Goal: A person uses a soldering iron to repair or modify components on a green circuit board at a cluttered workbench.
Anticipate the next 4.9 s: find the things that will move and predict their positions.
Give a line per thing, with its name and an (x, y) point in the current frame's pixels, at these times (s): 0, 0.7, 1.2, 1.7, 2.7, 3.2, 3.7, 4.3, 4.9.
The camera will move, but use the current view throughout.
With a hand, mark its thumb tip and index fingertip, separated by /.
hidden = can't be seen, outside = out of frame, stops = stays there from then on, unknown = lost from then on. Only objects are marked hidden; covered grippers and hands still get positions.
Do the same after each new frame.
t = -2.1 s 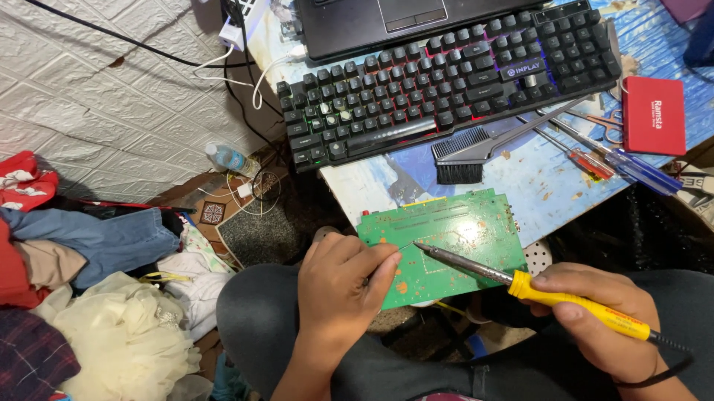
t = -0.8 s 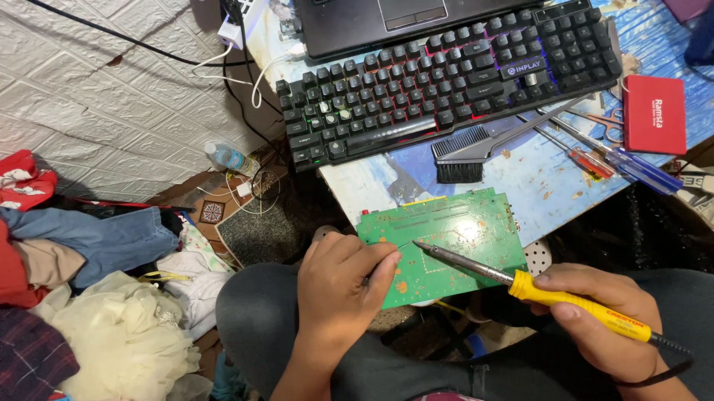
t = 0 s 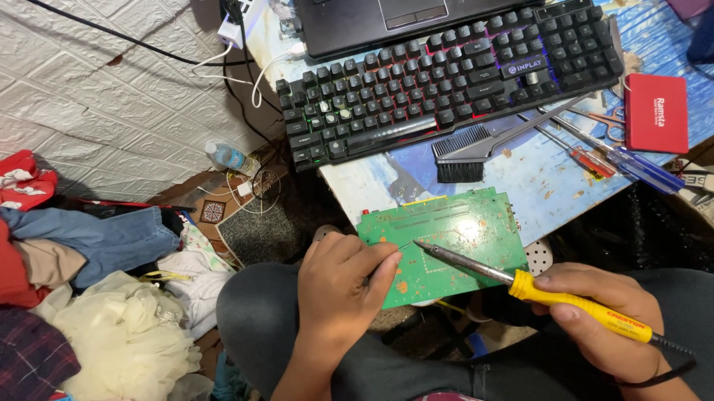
yellow soldering iron: (532, 290) (532, 289) (534, 288) (534, 290) (542, 279) (538, 278) stops
right hand: (558, 306)/(537, 284) (558, 304)/(537, 282) (559, 303)/(538, 279) (559, 308)/(538, 287) (561, 296)/(553, 270) (558, 294)/(548, 270) (555, 296)/(547, 272) stops

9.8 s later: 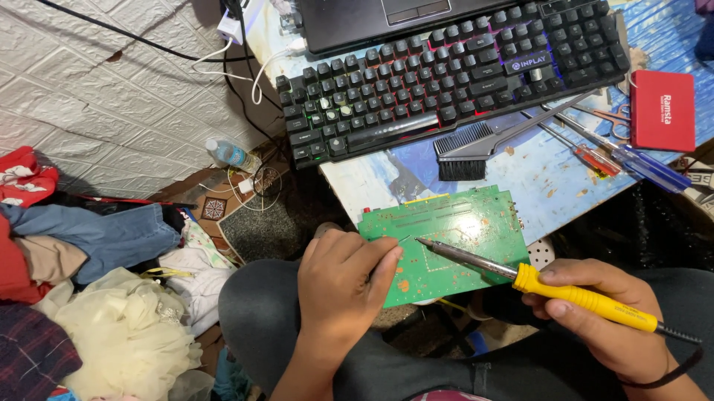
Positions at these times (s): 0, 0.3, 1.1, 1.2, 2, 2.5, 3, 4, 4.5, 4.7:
yellow soldering iron: (537, 283) (543, 283) (538, 283) (538, 283) (546, 282) (542, 282) (570, 273) (580, 214) (633, 225) (568, 238)
right hand: (551, 308)/(546, 279) (557, 307)/(551, 278) (552, 308)/(547, 279) (552, 308)/(547, 279) (561, 304)/(555, 275) (558, 305)/(553, 276) (582, 310)/(584, 276) (614, 217)/(590, 199) (629, 235)/(614, 243) (580, 252)/(575, 227)

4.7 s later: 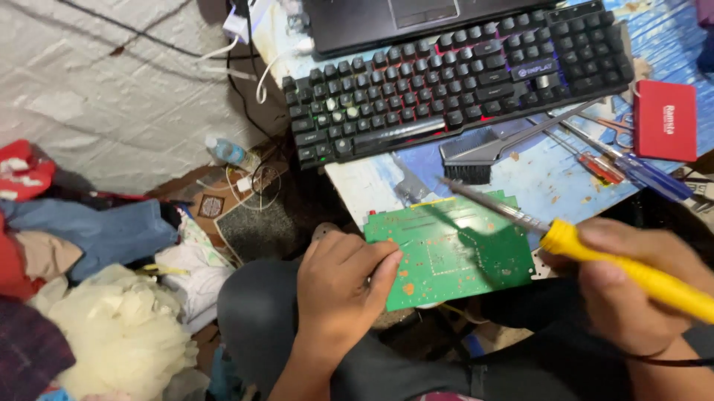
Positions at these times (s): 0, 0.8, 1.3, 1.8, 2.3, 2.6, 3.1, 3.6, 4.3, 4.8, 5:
yellow soldering iron: (573, 244) (553, 253) (551, 256) (551, 263) (551, 272) (549, 279) (548, 285) (548, 285) (546, 285) (546, 289) (554, 288)
right hand: (586, 258)/(581, 233) (577, 252)/(556, 238) (573, 256)/(555, 242) (572, 263)/(557, 249) (566, 279)/(553, 263) (565, 292)/(550, 272) (562, 301)/(539, 280) (559, 302)/(540, 281) (563, 303)/(542, 282) (558, 310)/(534, 291) (574, 311)/(549, 293)

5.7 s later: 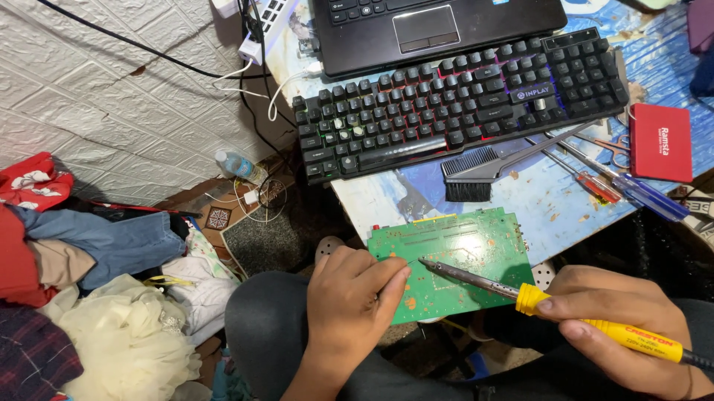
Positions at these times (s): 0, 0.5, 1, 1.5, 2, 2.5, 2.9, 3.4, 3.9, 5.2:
yellow soldering iron: (546, 305) (544, 308) (549, 306) (545, 304) (545, 301) (544, 304) (541, 311) (540, 317) (538, 320) (535, 326)
right hand: (568, 323)/(538, 310) (565, 331)/(536, 314) (572, 328)/(543, 313) (566, 323)/(537, 309) (566, 317)/(539, 305) (566, 319)/(537, 307) (561, 337)/(533, 315) (560, 344)/(534, 318) (552, 348)/(528, 326) (550, 355)/(525, 334)

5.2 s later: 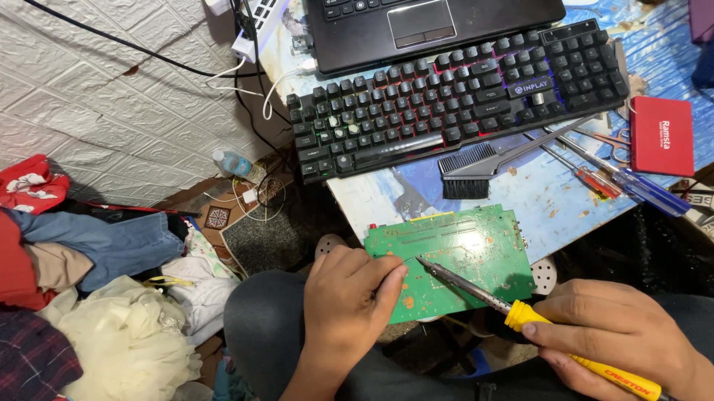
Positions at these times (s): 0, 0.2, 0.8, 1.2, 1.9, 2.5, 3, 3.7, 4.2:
yellow soldering iron: (533, 325) (533, 325) (553, 290) (545, 291) (543, 293) (542, 292) (540, 292) (542, 293) (565, 277)
right hand: (548, 355)/(523, 333) (550, 354)/(524, 335) (582, 299)/(558, 282) (572, 297)/(549, 283) (570, 299)/(545, 285) (569, 300)/(547, 284) (567, 301)/(544, 285) (569, 302)/(546, 287) (603, 279)/(572, 265)

